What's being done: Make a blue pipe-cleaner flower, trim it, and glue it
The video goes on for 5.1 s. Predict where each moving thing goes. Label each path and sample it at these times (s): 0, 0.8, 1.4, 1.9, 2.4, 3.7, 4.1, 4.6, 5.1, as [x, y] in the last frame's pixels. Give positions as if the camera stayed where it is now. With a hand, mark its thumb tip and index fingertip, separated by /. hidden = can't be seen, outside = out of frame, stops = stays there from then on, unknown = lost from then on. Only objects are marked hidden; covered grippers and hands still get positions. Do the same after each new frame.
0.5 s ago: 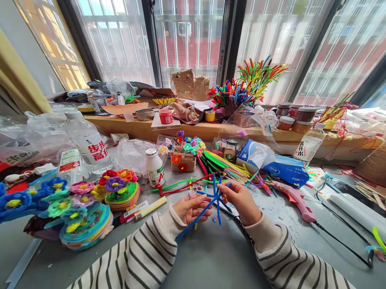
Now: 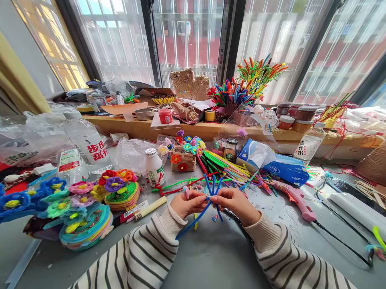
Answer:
blue pipe-cleaner flower: [212, 200] [211, 207] [214, 196] [213, 199] [212, 203] [210, 210] [209, 208] [207, 200] [201, 195]
left hand: [207, 199]/[205, 197] [200, 192]/[198, 192] [199, 191]/[195, 191] [206, 202]/[204, 201] [204, 194]/[201, 194] [210, 212]/[208, 202] [211, 212]/[208, 203] [206, 201]/[202, 194] [201, 195]/[197, 188]
right hand: [212, 199]/[216, 206] [209, 207]/[217, 213] [214, 192]/[219, 201] [213, 195]/[219, 203] [211, 203]/[217, 208] [212, 199]/[214, 201] [213, 198]/[215, 200] [215, 192]/[215, 195] [214, 193]/[215, 200]

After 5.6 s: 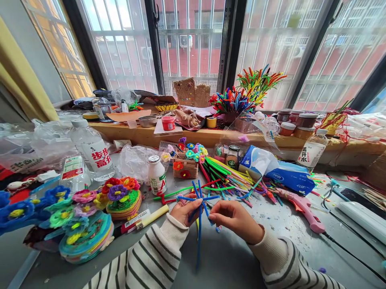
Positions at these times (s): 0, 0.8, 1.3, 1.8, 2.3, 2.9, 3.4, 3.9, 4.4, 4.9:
blue pipe-cleaner flower: [201, 201] [204, 205] [207, 205] [206, 205] [206, 206] stops
left hand: [202, 200]/[196, 196] [205, 204]/[197, 202] [208, 205]/[203, 201] [206, 205]/[198, 200] [206, 205]/[197, 201] [206, 203]/[198, 199] [204, 204]/[199, 201] [209, 208]/[201, 202] [206, 205]/[200, 200] [208, 208]/[200, 201]
right hand: [211, 217]/[210, 220] [213, 215]/[208, 211] [217, 203]/[215, 201] [215, 205]/[215, 202] [216, 210]/[209, 206] [216, 210]/[209, 208] [215, 210]/[209, 208] [215, 211]/[212, 216] [215, 210]/[212, 212] [214, 212]/[212, 216]

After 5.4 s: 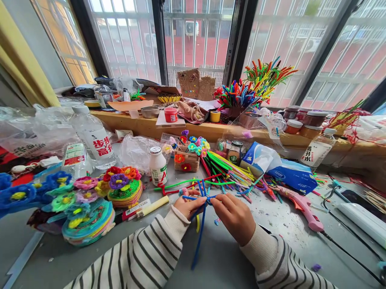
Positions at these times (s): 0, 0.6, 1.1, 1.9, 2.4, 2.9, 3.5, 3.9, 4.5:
right hand: [215, 206]/[209, 202] [212, 208]/[210, 206] [212, 205]/[214, 210] [214, 205]/[209, 204] [211, 206]/[214, 212] [216, 197]/[216, 207] [211, 203]/[214, 210] [210, 204]/[211, 209] [220, 195]/[213, 196]

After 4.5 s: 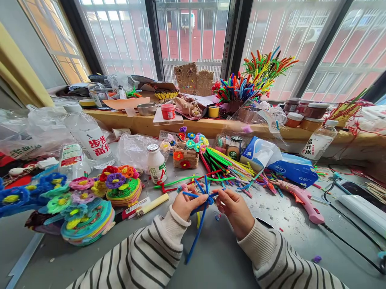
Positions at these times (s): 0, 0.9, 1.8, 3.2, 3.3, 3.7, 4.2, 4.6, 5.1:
blue pipe-cleaner flower: [208, 200] [206, 197] [204, 194] [186, 178] [187, 178] [194, 182] [197, 184] stops
small silver scissors: hidden hidden hidden [198, 184] [209, 182] [220, 190] [217, 196] stops
left hand: [208, 197]/[195, 193] [207, 195]/[199, 188] [204, 191]/[192, 188] [184, 176]/[176, 174] [184, 176]/[176, 174] [192, 181]/[181, 174] [197, 183]/[185, 177] stops
right hand: [219, 191]/[213, 192] [234, 180]/[226, 184] [225, 188]/[222, 191] [205, 186]/[203, 186] [212, 188]/[212, 188] [220, 197]/[222, 206] [216, 203]/[222, 208] [215, 202]/[224, 208] [214, 204]/[224, 210]

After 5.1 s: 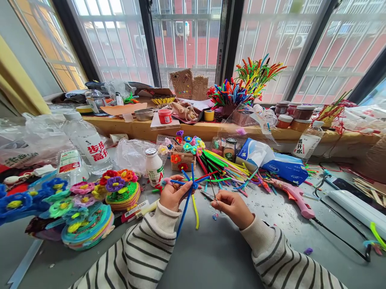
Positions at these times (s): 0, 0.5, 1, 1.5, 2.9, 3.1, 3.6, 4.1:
blue pipe-cleaner flower: [194, 185] [196, 188] [196, 187] [196, 187] [206, 199] [209, 203] [206, 201] [205, 200]
left hand: [194, 183]/[182, 178] [195, 186]/[183, 179] [195, 185]/[183, 180] [195, 186]/[182, 181] [205, 198]/[193, 190] [209, 201]/[197, 193] [207, 200]/[194, 193] [204, 197]/[193, 192]
right hand: [211, 204]/[221, 209] [216, 200]/[223, 208] [218, 201]/[223, 208] [215, 201]/[223, 207] [215, 189]/[213, 191] [214, 191]/[215, 190] [213, 195]/[213, 191] [213, 197]/[210, 195]

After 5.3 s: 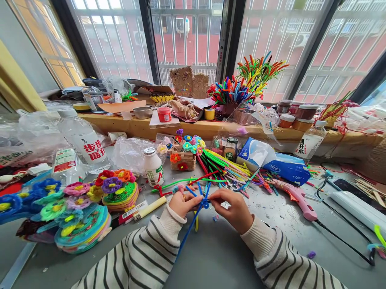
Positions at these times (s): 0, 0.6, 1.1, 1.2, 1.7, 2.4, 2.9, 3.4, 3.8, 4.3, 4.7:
left hand: [205, 197]/[196, 190] [205, 200]/[197, 190] [207, 200]/[198, 191] [207, 200]/[198, 190] [207, 200]/[196, 191] [206, 201]/[195, 191] [206, 202]/[199, 193] [204, 204]/[203, 200] [204, 196]/[190, 190] [206, 199]/[194, 194] [204, 202]/[200, 202]
right hand: [214, 201]/[207, 201] [214, 204]/[205, 200] [212, 204]/[205, 200] [213, 202]/[206, 199] [215, 203]/[208, 201] [214, 205]/[207, 202] [210, 202]/[212, 205] [212, 201]/[212, 206] [214, 196]/[210, 190] [214, 202]/[208, 201] [211, 203]/[210, 202]

